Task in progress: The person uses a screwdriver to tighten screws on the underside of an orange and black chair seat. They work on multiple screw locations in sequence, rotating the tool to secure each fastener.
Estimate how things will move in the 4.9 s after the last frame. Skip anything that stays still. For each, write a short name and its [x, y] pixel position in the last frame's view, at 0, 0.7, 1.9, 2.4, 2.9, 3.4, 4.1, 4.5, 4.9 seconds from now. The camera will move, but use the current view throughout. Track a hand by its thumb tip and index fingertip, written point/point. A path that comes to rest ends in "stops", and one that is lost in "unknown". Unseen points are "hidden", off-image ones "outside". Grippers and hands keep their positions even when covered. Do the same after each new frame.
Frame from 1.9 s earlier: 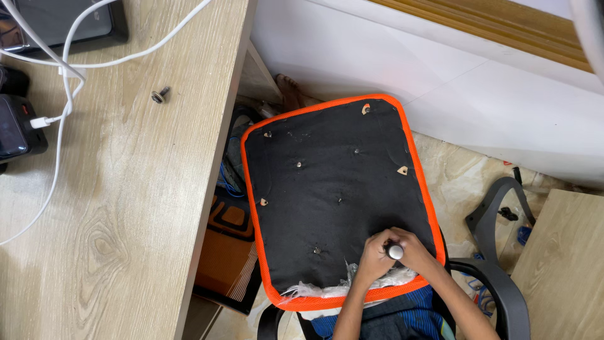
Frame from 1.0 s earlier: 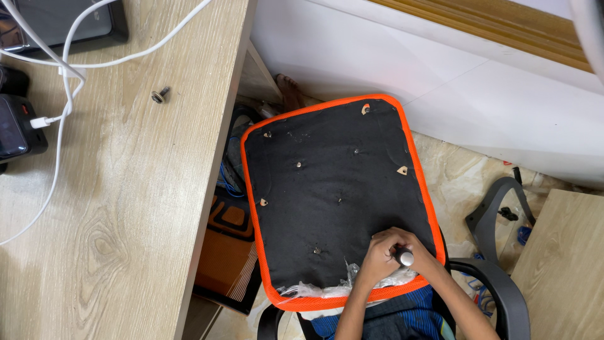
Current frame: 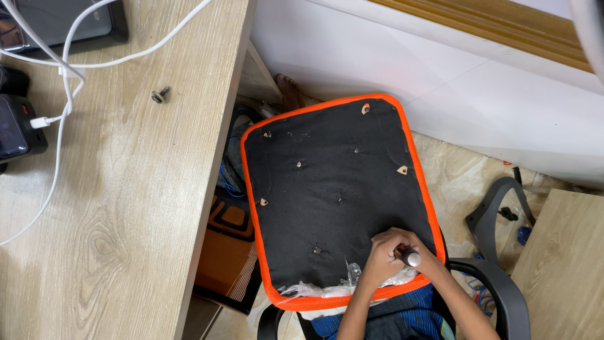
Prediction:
left hand: [416, 250]/[408, 246] [412, 250]/[404, 246] [411, 246]/[403, 233] [416, 251]/[406, 250] [411, 243]/[399, 240] [414, 253]/[408, 243] [423, 258]/[412, 259] [414, 250]/[405, 235] [412, 251]/[408, 246]

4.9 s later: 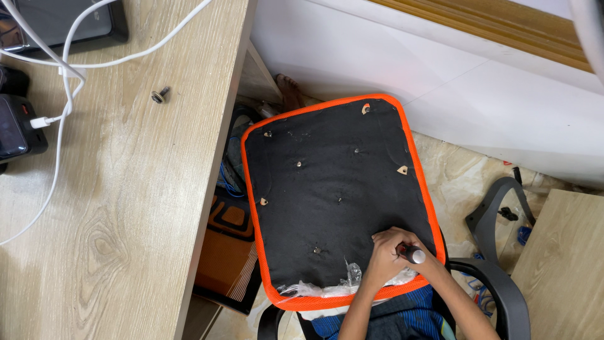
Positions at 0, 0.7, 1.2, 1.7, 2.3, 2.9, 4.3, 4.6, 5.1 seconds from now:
left hand: [412, 251]/[408, 246] [413, 243]/[404, 239] [414, 249]/[407, 241] [414, 243]/[407, 243] [413, 247]/[399, 234] [418, 252]/[408, 254] [420, 243]/[410, 242] [417, 250]/[409, 250] [422, 250]/[403, 241]

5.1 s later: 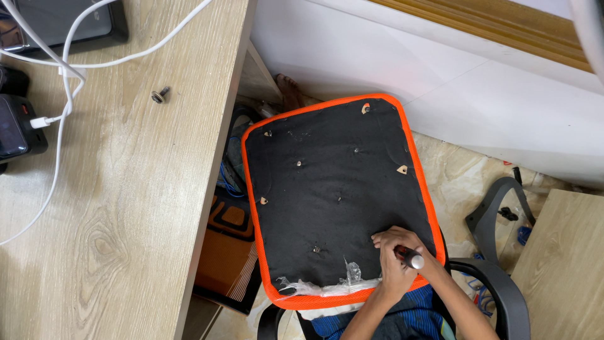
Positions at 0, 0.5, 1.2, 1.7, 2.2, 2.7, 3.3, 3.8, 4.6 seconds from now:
left hand: [422, 250]/[402, 241] [413, 253]/[399, 255] [417, 238]/[409, 243] [406, 244]/[396, 233] [414, 246]/[399, 251] [420, 247]/[402, 239] [410, 244]/[401, 244] [412, 243]/[404, 247] [425, 245]/[411, 247]
right hand: [383, 250]/[379, 244] [388, 251]/[383, 244] [385, 246]/[381, 243] [387, 246]/[384, 235] [390, 247]/[385, 242] [384, 251]/[379, 242] [387, 251]/[382, 243] [385, 248]/[378, 241] [395, 238]/[381, 242]

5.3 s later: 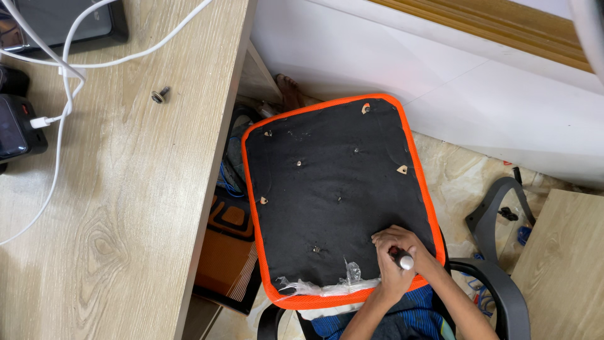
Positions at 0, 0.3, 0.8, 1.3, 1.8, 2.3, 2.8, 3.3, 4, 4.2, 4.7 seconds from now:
red and black screwdriver: [397, 254] [397, 257] [397, 250] [393, 253] [395, 256] [400, 259] [395, 258] [402, 257] [395, 220] [378, 201] [399, 183]
left hand: [416, 248]/[397, 240] [407, 241]/[400, 247] [414, 249]/[397, 239] [404, 238]/[398, 244] [410, 247]/[401, 249] [413, 246]/[403, 249] [412, 247]/[396, 258] [419, 255]/[404, 251] [316, 218]/[304, 210] [288, 216]/[266, 212] [279, 216]/[249, 216]
right hand: [383, 252]/[379, 243] [384, 256]/[382, 248] [381, 249]/[377, 239] [385, 248]/[379, 240] [386, 251]/[378, 240] [384, 251]/[380, 244] [384, 251]/[378, 241] [388, 252]/[380, 241] [386, 235]/[388, 240] [392, 224]/[395, 231] [408, 207]/[408, 206]

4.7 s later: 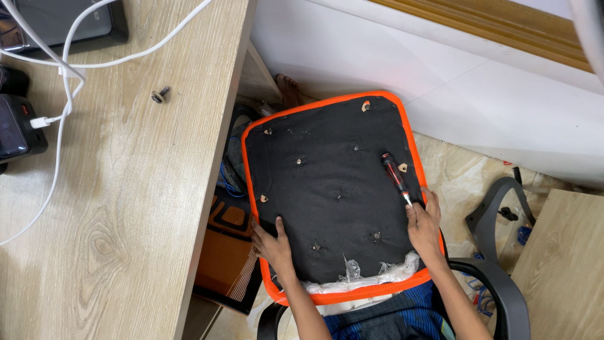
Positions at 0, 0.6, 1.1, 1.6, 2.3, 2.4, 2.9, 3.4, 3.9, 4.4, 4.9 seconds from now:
orange and black chair seat: [341, 196] [346, 213] [370, 246] [371, 240] [381, 218] [386, 216] [398, 221] [403, 216] [420, 197] [422, 194] [420, 202]
red and black screwdriver: [399, 183] [418, 193] [446, 231] [466, 236] [408, 226] [408, 226] [404, 251] [414, 238] [441, 197] [436, 194] [434, 212]
left hand: [280, 218]/[250, 218] [287, 242]/[255, 241] [308, 284]/[273, 272] [342, 276]/[322, 253] [352, 236]/[334, 212] [356, 232]/[340, 208] [346, 224]/[338, 209] [366, 224]/[367, 217] [389, 196]/[390, 190] [390, 193]/[391, 185] [384, 204]/[385, 196]
right hand: [409, 208]/[409, 207] [428, 217]/[427, 213] [457, 252]/[454, 247] [465, 264]/[454, 267] [392, 250]/[393, 257] [394, 247]/[394, 255] [396, 261]/[395, 266] [403, 252]/[399, 253] [426, 213]/[423, 216] [423, 213]/[419, 213] [420, 224]/[416, 225]

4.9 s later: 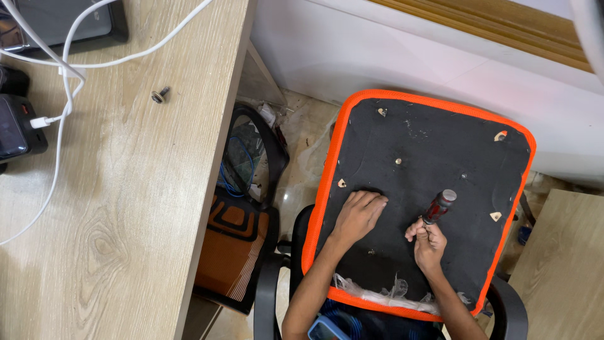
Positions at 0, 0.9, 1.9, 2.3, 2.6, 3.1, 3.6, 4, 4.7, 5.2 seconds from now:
orange and black chair seat: [420, 205] [429, 199] [429, 211] [434, 211] [435, 209] stops
red and black screwdriver: [433, 214] [459, 210] [414, 259] [421, 266] [414, 271] [423, 262] [418, 266] [419, 280] stops
left hand: [383, 206]/[385, 199] [395, 200]/[396, 194] [389, 221]/[393, 213] [396, 221]/[399, 213] [399, 222]/[400, 214] [395, 222]/[407, 211] [389, 252]/[391, 256] [388, 253]/[393, 256] [382, 261]/[394, 262] [381, 257]/[393, 260]
right hand: [420, 227]/[416, 228] [428, 225]/[428, 222] [391, 257]/[390, 259] [394, 259]/[394, 260] [394, 258]/[393, 262] [402, 253]/[400, 251] [394, 258]/[396, 254] [405, 284]/[409, 269] [392, 274]/[405, 280] [399, 276]/[398, 272]

